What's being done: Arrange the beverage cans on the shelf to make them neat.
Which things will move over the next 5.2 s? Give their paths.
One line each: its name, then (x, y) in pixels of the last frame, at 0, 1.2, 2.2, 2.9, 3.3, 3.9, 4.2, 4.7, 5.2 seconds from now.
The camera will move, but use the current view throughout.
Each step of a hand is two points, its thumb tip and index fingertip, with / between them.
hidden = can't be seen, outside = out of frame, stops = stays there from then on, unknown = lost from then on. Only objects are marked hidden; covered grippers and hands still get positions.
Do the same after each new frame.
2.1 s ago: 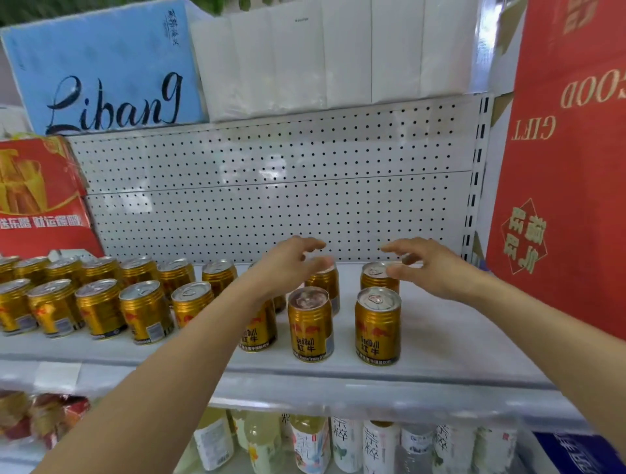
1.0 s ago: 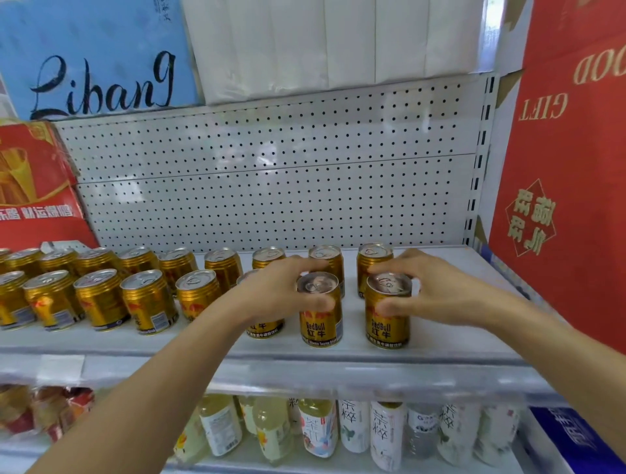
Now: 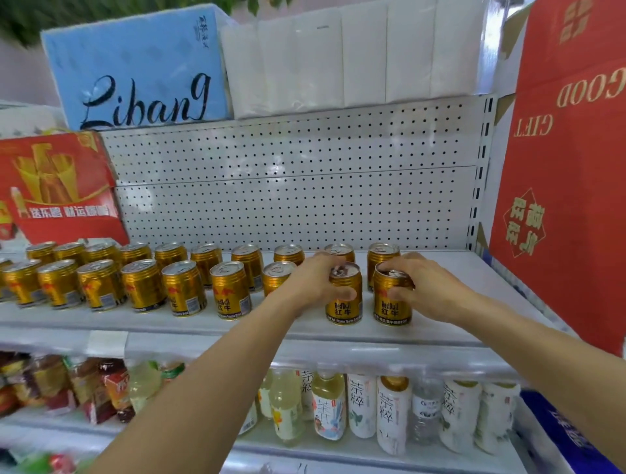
gold Red Bull can: (393, 296) (357, 284) (357, 284) (357, 284) (357, 284) (357, 284) (357, 284) hidden hidden
gold Red Bull can: (231, 290) (231, 290) (231, 290) (231, 290) (231, 290) (240, 294) (244, 294) (248, 303) (248, 303)
gold Red Bull can: (184, 288) (184, 288) (184, 288) (184, 288) (184, 288) (192, 291) (201, 292) stops
gold Red Bull can: (289, 255) (289, 255) (289, 255) (284, 260) (210, 255) stops
gold Red Bull can: (247, 266) (247, 266) (247, 266) (259, 267) (230, 262) stops
gold Red Bull can: (171, 255) (171, 255) (171, 255) (171, 255) (171, 255) (171, 255) (172, 255) (174, 255) (186, 266)
left hand: (357, 290)/(346, 254) (291, 238)/(292, 221) (260, 233)/(263, 219) (269, 254)/(269, 241) (199, 258)/(208, 240) (193, 282)/(211, 257) (194, 262)/(210, 236) (173, 256)/(185, 237) (186, 257)/(199, 240)
right hand: (386, 290)/(377, 262) (321, 249)/(322, 240) (309, 240)/(306, 233) (286, 254)/(284, 246) (204, 262)/(213, 247) (211, 288)/(209, 263) (205, 272)/(211, 253) (186, 257)/(191, 240) (198, 261)/(201, 244)

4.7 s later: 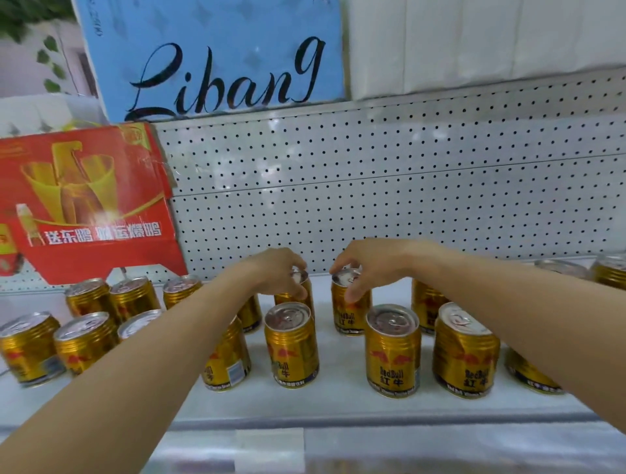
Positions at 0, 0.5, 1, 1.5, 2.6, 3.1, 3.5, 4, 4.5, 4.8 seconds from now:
gold Red Bull can: (291, 344) (291, 344) (292, 351) (323, 357) (326, 352) (329, 358) stops
gold Red Bull can: (226, 358) (226, 358) (226, 358) (226, 358) (248, 353) stops
gold Red Bull can: (141, 326) (141, 326) (141, 326) (141, 326) (141, 326) (141, 326) (141, 326) (141, 326) (150, 354) (181, 365)
gold Red Bull can: (351, 301) (370, 302) (367, 302) (367, 302) (367, 302) (367, 302) (367, 302) (367, 302) hidden hidden
gold Red Bull can: (295, 288) (321, 304) (317, 300) (317, 300) (317, 300) (317, 300) (316, 304) (310, 305) (307, 305) (305, 304)
gold Red Bull can: (248, 313) (248, 313) (248, 313) (248, 313) (248, 313) (248, 313) (245, 306) (252, 300) (242, 304) (242, 304)
left hand: (309, 292)/(306, 262) (332, 293)/(331, 265) (321, 322)/(308, 289) (342, 348)/(335, 297) (255, 354)/(272, 306) (233, 259)/(238, 232) (255, 299)/(263, 272) (264, 292)/(271, 260) (158, 346)/(177, 304) (190, 357)/(204, 313)
right hand: (342, 294)/(329, 267) (363, 300)/(346, 272) (359, 335)/(348, 304) (382, 356)/(349, 306) (292, 363)/(282, 311) (283, 289)/(280, 265) (302, 296)/(289, 275) (297, 295)/(287, 275) (212, 353)/(202, 316) (214, 350)/(206, 317)

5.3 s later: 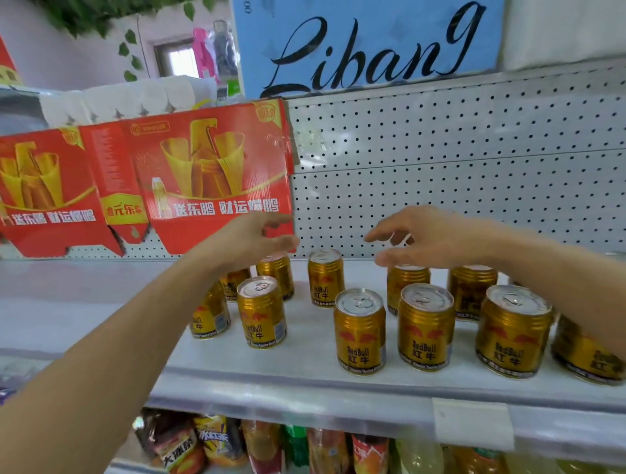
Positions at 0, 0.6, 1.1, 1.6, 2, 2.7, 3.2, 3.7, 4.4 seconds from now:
gold Red Bull can: (261, 312) (261, 312) (261, 312) (260, 314) (301, 329) (289, 326) stops
gold Red Bull can: (209, 313) (209, 313) (209, 313) (195, 307) (237, 326) stops
gold Red Bull can: (326, 278) (328, 279) (342, 284) (340, 299) (340, 299) (340, 299) (340, 299) (340, 299) (346, 286)
gold Red Bull can: (275, 274) (270, 268) (271, 277) (173, 306) (173, 306) (173, 306) (257, 273) (275, 277) (293, 275)
gold Red Bull can: (235, 283) (235, 283) (235, 283) (235, 283) (235, 283) (243, 279) (249, 275) (257, 275) (248, 275)
left hand: (301, 238)/(295, 215) (288, 271)/(298, 251) (309, 270)/(316, 246) (212, 298)/(227, 272) (252, 316)/(269, 286) (237, 304)/(257, 268) (259, 270)/(268, 249) (266, 273)/(279, 251) (262, 270)/(273, 248)
right hand: (370, 258)/(358, 237) (321, 276)/(314, 253) (333, 280)/(324, 253) (232, 308)/(233, 280) (274, 328)/(266, 294) (248, 292)/(257, 274) (285, 272)/(282, 256) (286, 274)/(283, 258) (338, 276)/(335, 254)

